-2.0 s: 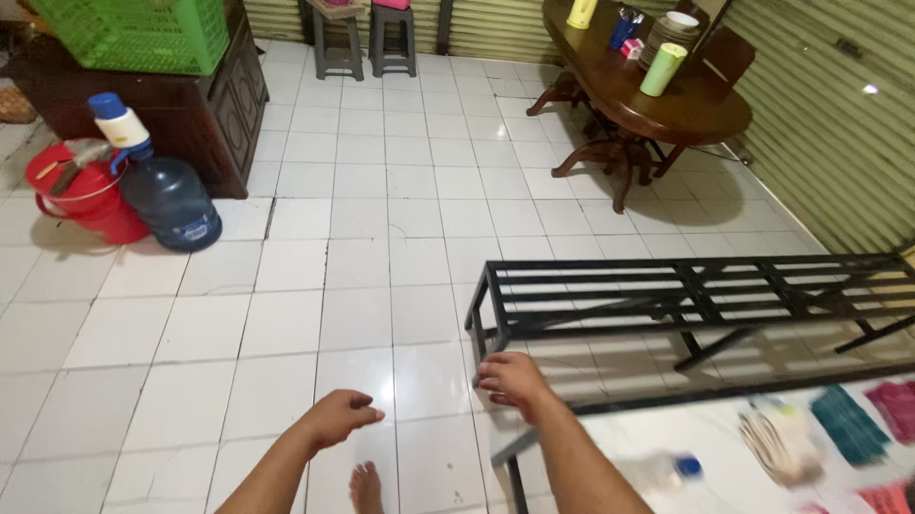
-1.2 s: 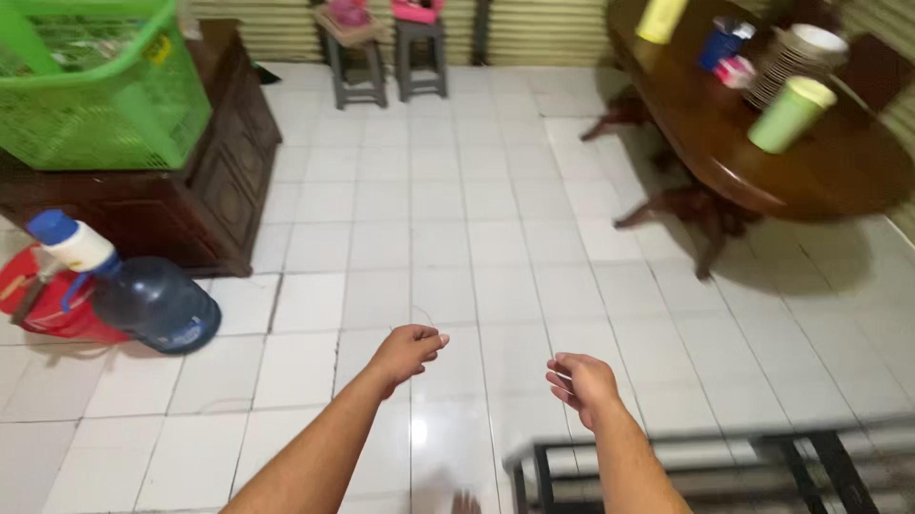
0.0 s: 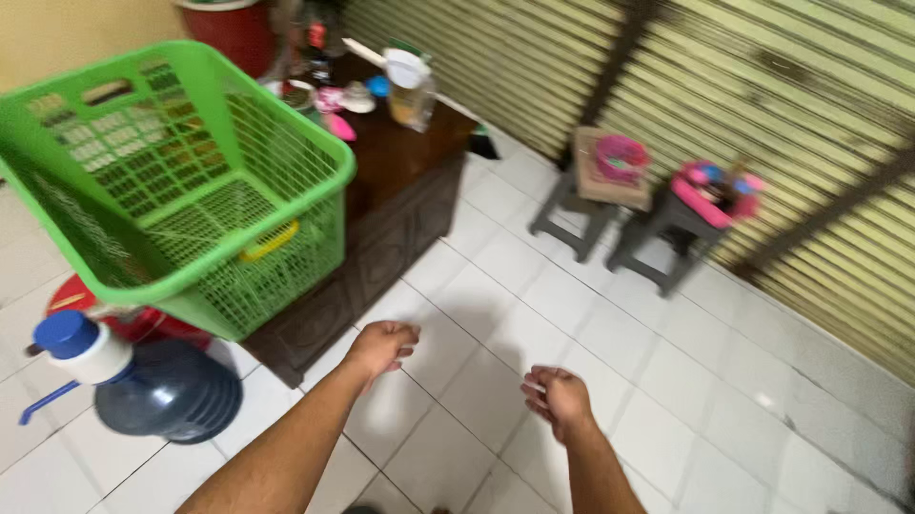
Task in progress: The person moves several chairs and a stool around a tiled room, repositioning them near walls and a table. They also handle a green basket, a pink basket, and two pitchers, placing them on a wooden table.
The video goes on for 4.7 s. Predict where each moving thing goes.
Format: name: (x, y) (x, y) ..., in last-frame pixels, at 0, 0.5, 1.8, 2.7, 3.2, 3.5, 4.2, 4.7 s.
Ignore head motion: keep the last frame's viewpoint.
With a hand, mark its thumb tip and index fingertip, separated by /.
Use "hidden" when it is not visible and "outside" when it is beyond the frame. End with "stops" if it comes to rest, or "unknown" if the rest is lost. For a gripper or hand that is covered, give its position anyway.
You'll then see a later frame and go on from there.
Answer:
clear plastic cooking oil pouch: (410, 91) (410, 91) (306, 196) (297, 163) stops
left hand: (415, 328)/(417, 333) (445, 217)/(436, 223) (332, 135)/(300, 147) (379, 272)/(364, 309) outside outside/(906, 464) outside outside
right hand: (541, 373)/(530, 370) (505, 176)/(504, 181) (324, 83)/(318, 79) (300, 102)/(282, 77) outside outside outside outside

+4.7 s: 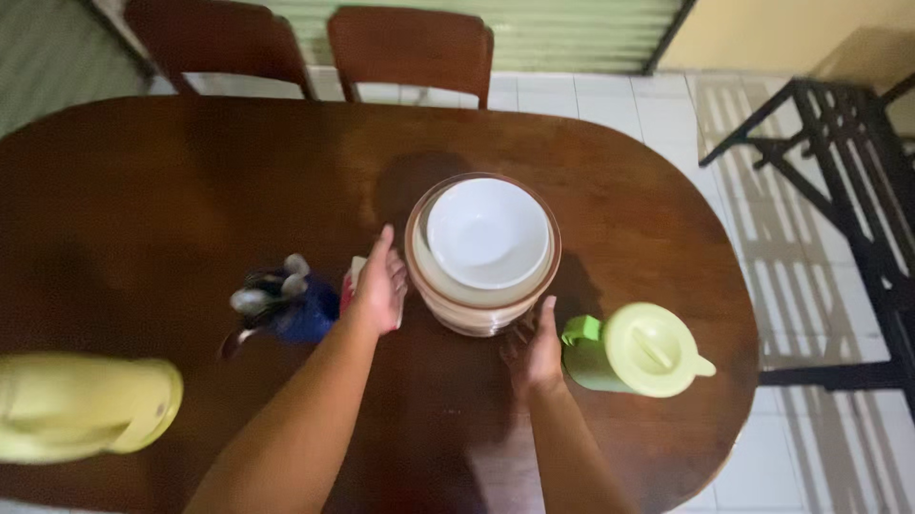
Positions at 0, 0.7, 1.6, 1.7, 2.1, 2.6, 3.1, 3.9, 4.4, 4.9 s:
stack of plates topped with a white bowl: (483, 254) (468, 310) (258, 417) (207, 463) outside outside hidden hidden hidden hidden
left hand: (388, 228)/(407, 243) (395, 288)/(417, 260) outside/(190, 482) outside outside unknown
right hand: (556, 296)/(524, 300) (535, 299)/(514, 282) (295, 340)/(270, 349) (247, 385)/(224, 397) outside unknown

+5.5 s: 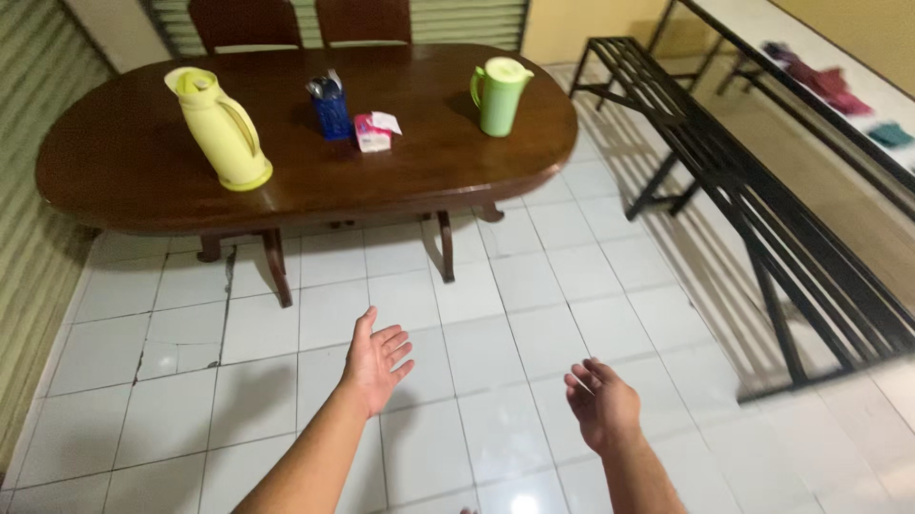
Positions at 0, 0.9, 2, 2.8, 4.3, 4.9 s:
brown wooden slatted chair: (363, 21) (363, 21) (363, 21) (356, 11) (389, 21) outside
left hand: (372, 308)/(400, 326) (578, 151)/(576, 177) (524, 54)/(528, 68) (395, 14)/(383, 38) (423, 26)/(407, 29) (468, 20)/(453, 20)
right hand: (598, 361)/(585, 357) (704, 171)/(692, 176) (601, 31)/(594, 41) outside (387, 7)/(386, 13) outside/(439, 8)

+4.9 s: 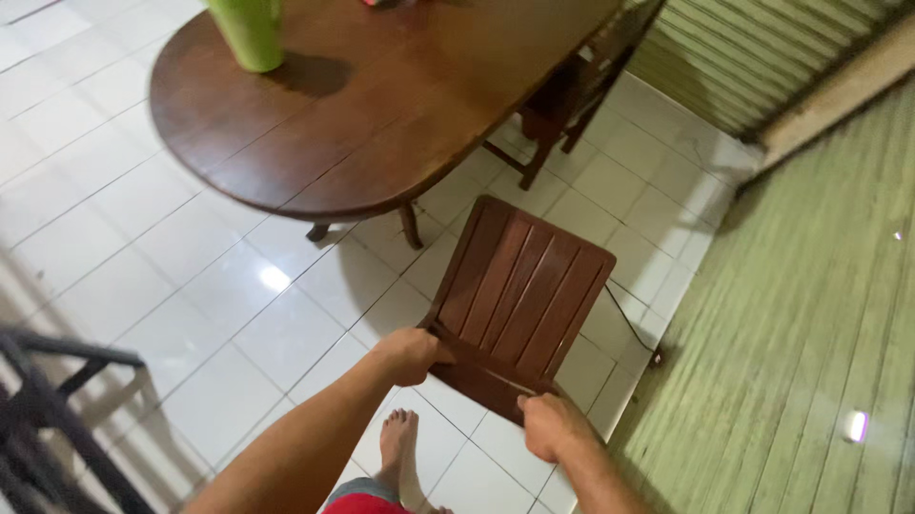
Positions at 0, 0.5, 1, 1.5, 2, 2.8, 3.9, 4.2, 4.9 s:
brown wooden slatted chair: (515, 311) (403, 438) outside (125, 418) (85, 324) outside outside outside outside
left hand: (413, 364)/(454, 362) outside/(357, 497) outside (153, 482)/(162, 492) (92, 400)/(100, 404) outside outside outside outside
right hand: (546, 423)/(520, 399) outside/(444, 495) outside (250, 401)/(262, 409) (192, 326)/(190, 323) (43, 195)/(46, 194) outside outside outside

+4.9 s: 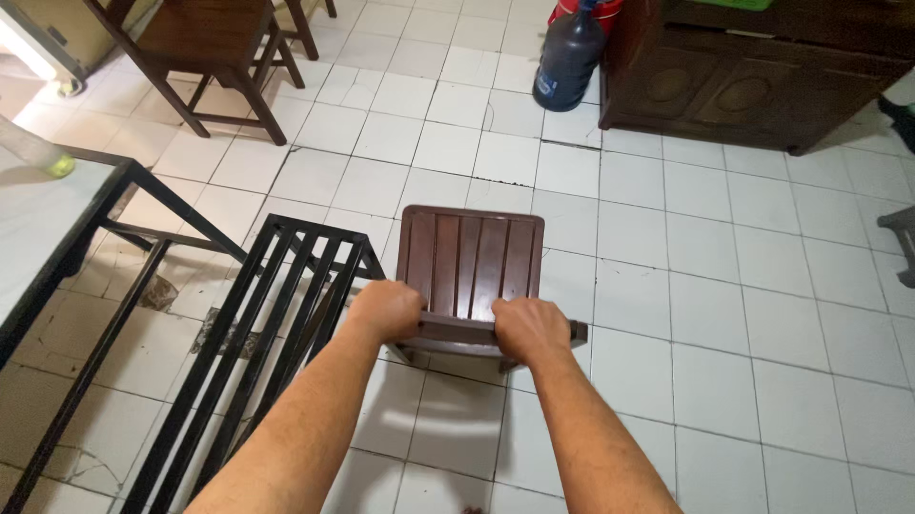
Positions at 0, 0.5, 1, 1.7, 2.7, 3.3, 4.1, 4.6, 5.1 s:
brown wooden slatted chair: (469, 281) (492, 145) (485, 43) outside outside outside outside outside outside
left hand: (413, 321)/(414, 315) (442, 171)/(441, 164) (449, 50)/(450, 42) outside outside outside outside outside outside
right hand: (511, 323)/(506, 323) (526, 168)/(529, 165) (520, 50)/(525, 40) outside outside outside outside outside outside

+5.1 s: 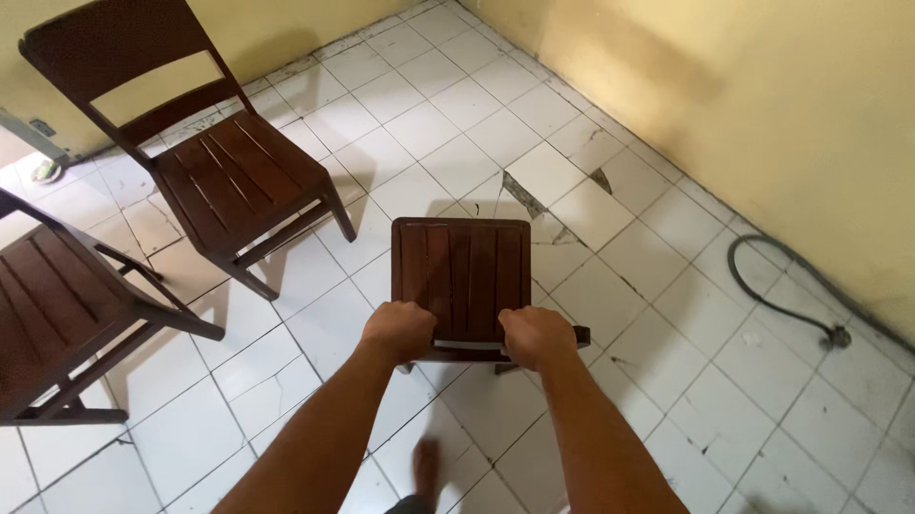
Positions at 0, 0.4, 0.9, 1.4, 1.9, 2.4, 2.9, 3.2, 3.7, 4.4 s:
brown wooden slatted chair: (462, 288) (474, 211) (496, 141) (515, 104) (505, 102) (508, 71) (474, 63) (438, 39) (365, 0) outside
left hand: (414, 338)/(412, 346) (435, 260)/(432, 269) (472, 186)/(471, 194) (513, 172)/(508, 171) (502, 155)/(501, 165) (502, 138)/(502, 140) (513, 119)/(516, 130) (482, 77)/(483, 83) (410, 8)/(411, 12) outside/(387, 1)
right hand: (510, 344)/(517, 337) (521, 261)/(527, 253) (549, 172)/(552, 164) (570, 114)/(569, 120) (560, 104)/(560, 110) (559, 75)/(559, 82) (523, 51)/(523, 59) (478, 6)/(479, 18) outside outside

